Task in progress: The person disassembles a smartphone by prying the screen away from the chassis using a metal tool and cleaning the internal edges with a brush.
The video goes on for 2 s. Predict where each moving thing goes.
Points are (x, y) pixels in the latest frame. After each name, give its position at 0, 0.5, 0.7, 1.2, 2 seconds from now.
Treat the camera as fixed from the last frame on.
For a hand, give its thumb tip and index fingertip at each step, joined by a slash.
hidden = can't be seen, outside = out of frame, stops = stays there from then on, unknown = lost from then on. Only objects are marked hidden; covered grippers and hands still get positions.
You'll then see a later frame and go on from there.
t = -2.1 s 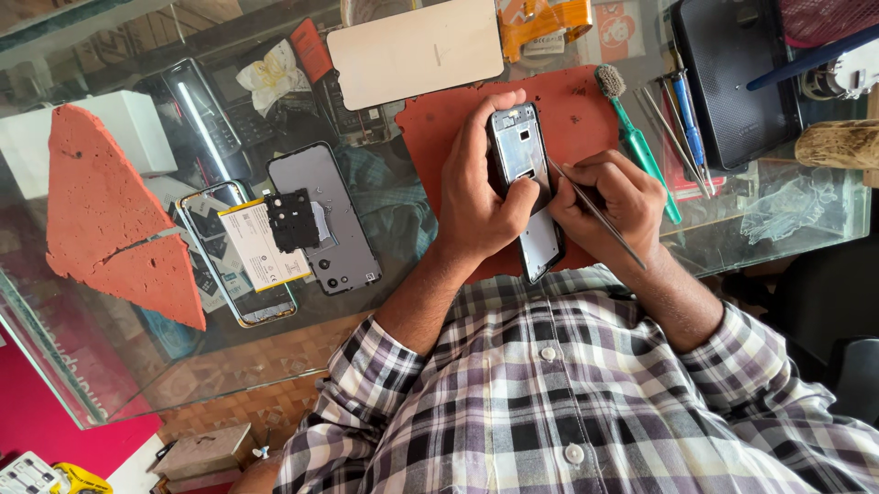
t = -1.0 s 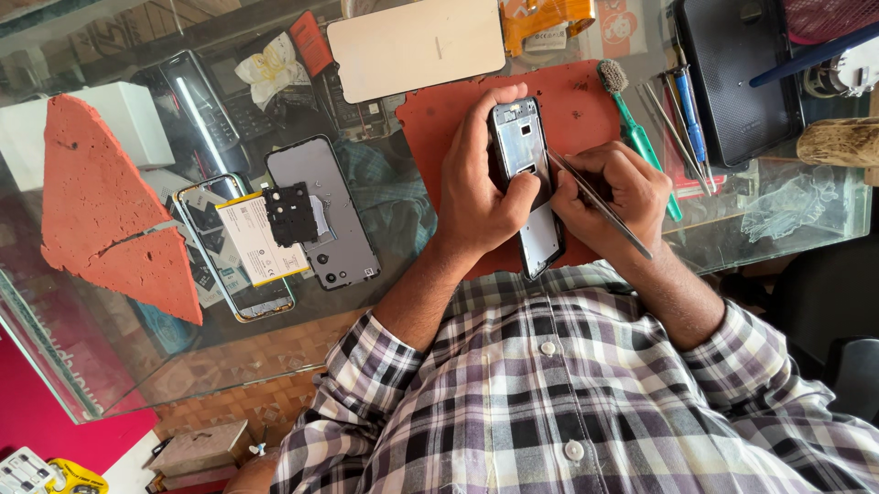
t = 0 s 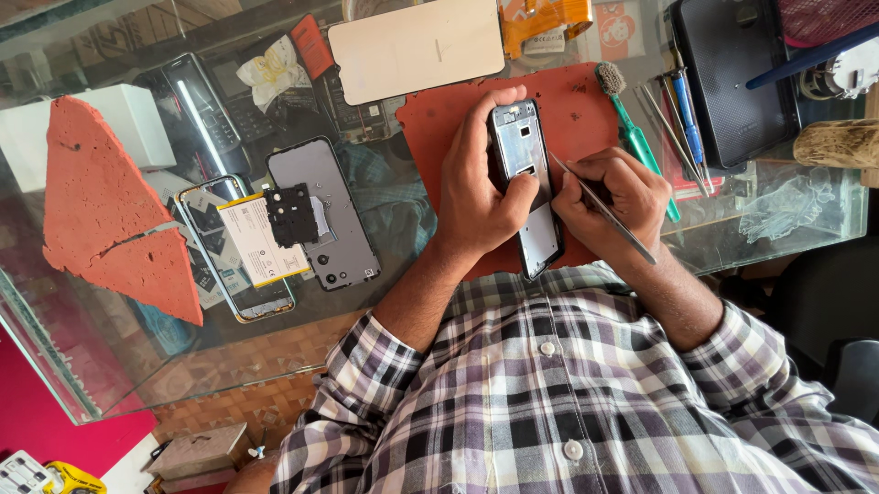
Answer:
metal tweezers: (603, 209) (598, 190) (597, 186) (594, 185) (596, 193)
right hand: (567, 174)/(580, 172) (562, 155)/(568, 146) (561, 151)/(572, 149) (562, 154)/(570, 149) (569, 153)/(579, 149)

